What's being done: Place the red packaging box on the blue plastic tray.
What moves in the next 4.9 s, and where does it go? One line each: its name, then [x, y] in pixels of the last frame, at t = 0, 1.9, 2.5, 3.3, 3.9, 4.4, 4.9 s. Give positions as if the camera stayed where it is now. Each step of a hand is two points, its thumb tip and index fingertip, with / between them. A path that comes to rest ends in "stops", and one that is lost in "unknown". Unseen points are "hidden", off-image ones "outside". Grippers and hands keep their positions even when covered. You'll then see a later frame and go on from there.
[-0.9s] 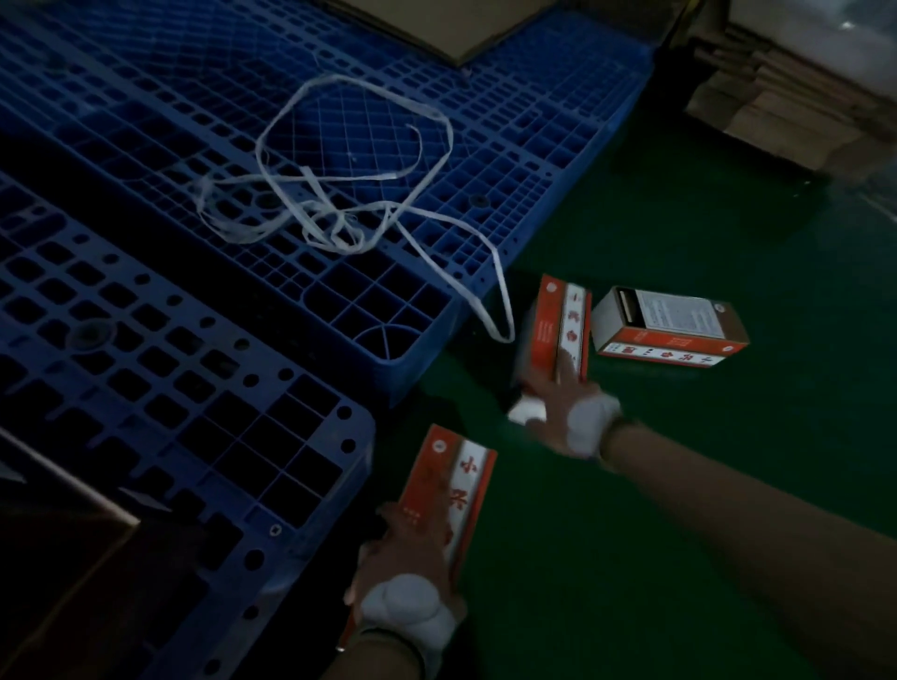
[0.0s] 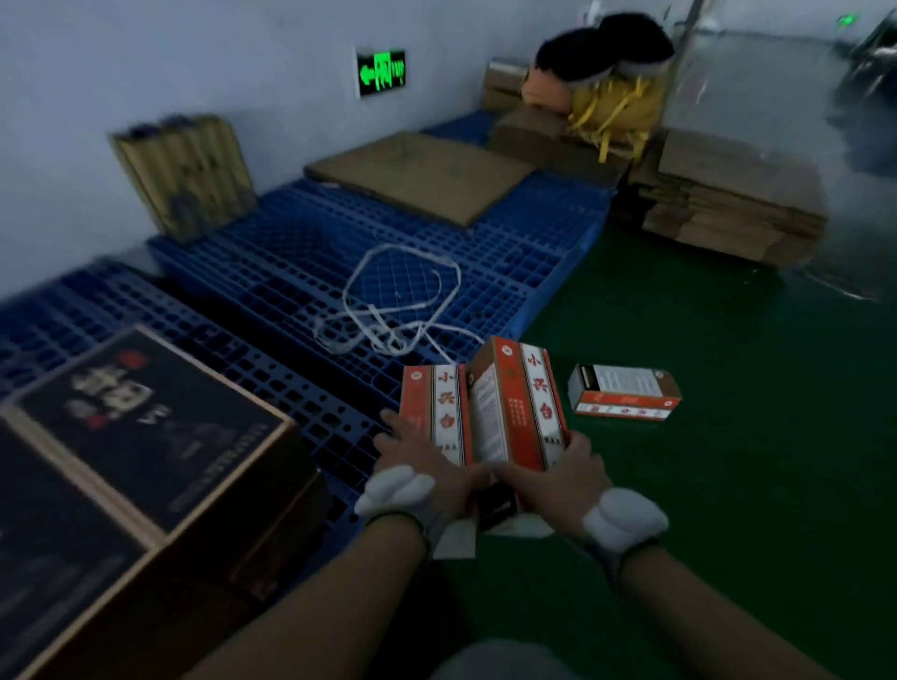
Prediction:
red and white packaging box: [435, 439] outside outside outside stops
red and white packaging box: [516, 421] outside outside outside stops
red and white packaging box: [624, 391] [624, 391] [624, 391] [624, 391] [624, 391] [631, 392] [625, 410]
left hand: [500, 460]/[378, 405] outside outside [441, 470]/[442, 409] [617, 434]/[605, 424] [602, 402]/[604, 359] [616, 431]/[590, 405]
right hand: [484, 466]/[552, 437] outside outside [595, 464]/[606, 457] [766, 476]/[757, 470] [659, 438]/[653, 430] [662, 449]/[669, 452]

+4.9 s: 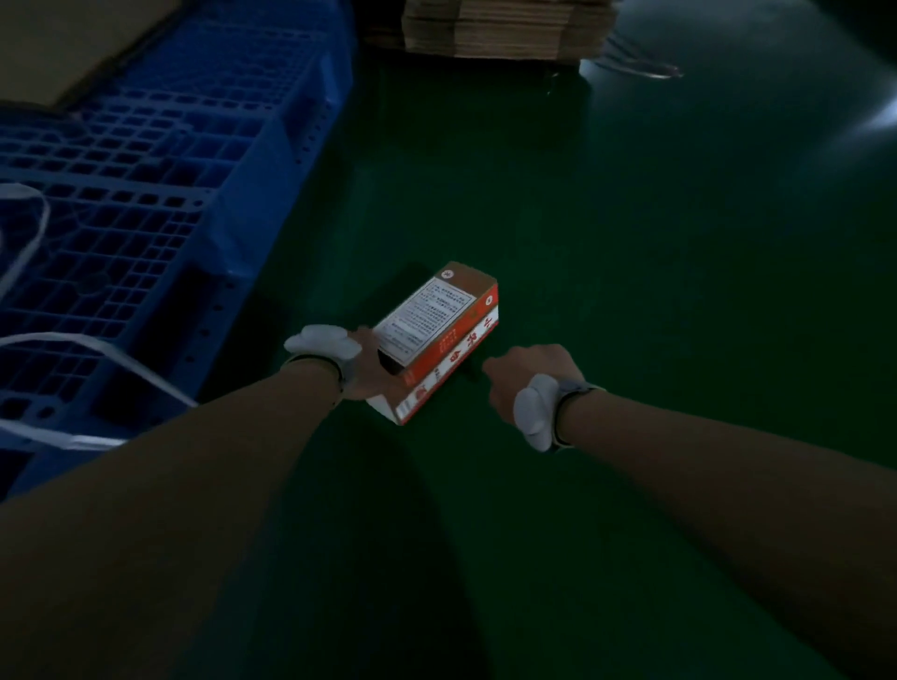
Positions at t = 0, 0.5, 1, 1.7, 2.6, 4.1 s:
red and white packaging box: [432, 341] outside hidden hidden hidden hidden

